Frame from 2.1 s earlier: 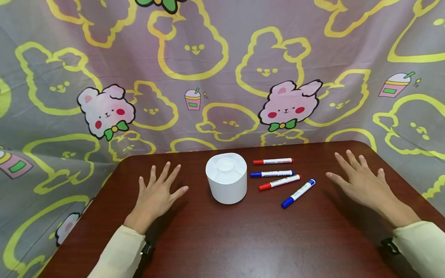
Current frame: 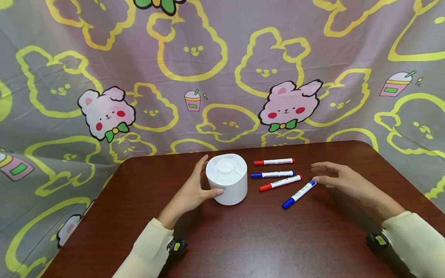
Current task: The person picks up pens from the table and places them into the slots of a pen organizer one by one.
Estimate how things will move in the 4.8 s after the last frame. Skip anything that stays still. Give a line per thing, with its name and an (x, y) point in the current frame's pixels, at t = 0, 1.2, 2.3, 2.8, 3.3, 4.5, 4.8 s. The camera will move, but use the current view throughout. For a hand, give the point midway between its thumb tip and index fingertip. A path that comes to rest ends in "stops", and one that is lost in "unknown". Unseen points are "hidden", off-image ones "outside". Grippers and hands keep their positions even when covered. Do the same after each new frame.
blue-capped white marker: (300, 194) (300, 194) (298, 195) (296, 194) (297, 191) (291, 174) (285, 164)
right hand: (313, 173) (307, 178) (309, 194) (307, 195) (305, 189) (296, 163) (290, 153)

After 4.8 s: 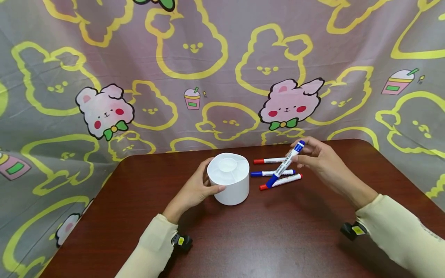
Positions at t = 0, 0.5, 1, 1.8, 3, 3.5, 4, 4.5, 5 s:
blue-capped white marker: (286, 164) (274, 153) (262, 148) (250, 156) (244, 167) (244, 168) (244, 167) (238, 162) (238, 162)
right hand: (291, 153) (281, 141) (269, 138) (254, 140) (244, 156) (244, 159) (247, 158) (256, 159) (280, 162)

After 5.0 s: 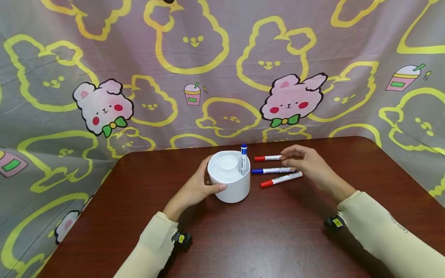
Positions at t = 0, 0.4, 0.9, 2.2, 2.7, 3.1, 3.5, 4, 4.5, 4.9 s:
red-capped white marker: (282, 179) (282, 179) (282, 179) (283, 178) (283, 181) (283, 179) (285, 176) (286, 171) (287, 166) (290, 162)
right hand: (281, 159) (294, 165) (295, 168) (298, 180) (298, 186) (299, 182) (299, 177) (297, 169) (296, 164) (295, 158)

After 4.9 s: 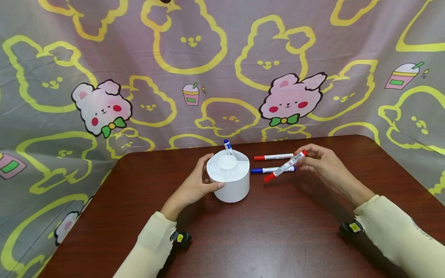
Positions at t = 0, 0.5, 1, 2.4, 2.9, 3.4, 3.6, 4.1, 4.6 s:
red-capped white marker: (286, 166) (284, 162) (275, 153) (250, 154) (246, 157) (244, 162) (243, 163) (242, 163) (239, 157)
right hand: (294, 157) (290, 147) (284, 135) (255, 137) (249, 143) (245, 150) (244, 151) (244, 153) (250, 151)

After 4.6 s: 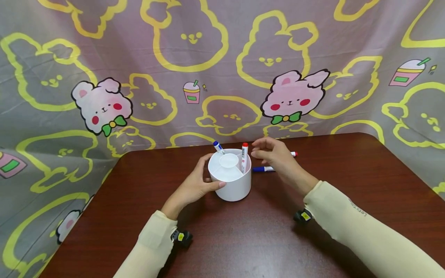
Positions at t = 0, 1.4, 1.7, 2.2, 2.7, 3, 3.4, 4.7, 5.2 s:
blue-capped white marker: (269, 168) (269, 168) (269, 168) (276, 169) (276, 169) (276, 172) (276, 174) (280, 165) (284, 162)
right hand: (252, 149) (288, 159) (288, 161) (285, 166) (286, 170) (287, 173) (288, 176) (286, 160) (291, 152)

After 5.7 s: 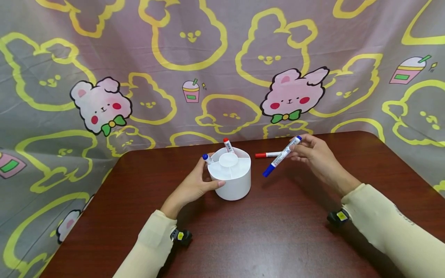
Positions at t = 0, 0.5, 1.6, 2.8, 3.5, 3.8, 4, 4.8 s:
blue-capped white marker: (282, 156) (278, 150) (260, 147) (247, 155) (245, 160) stops
right hand: (290, 145) (286, 137) (267, 130) (250, 141) (247, 146) (246, 148) (246, 149) (256, 147)

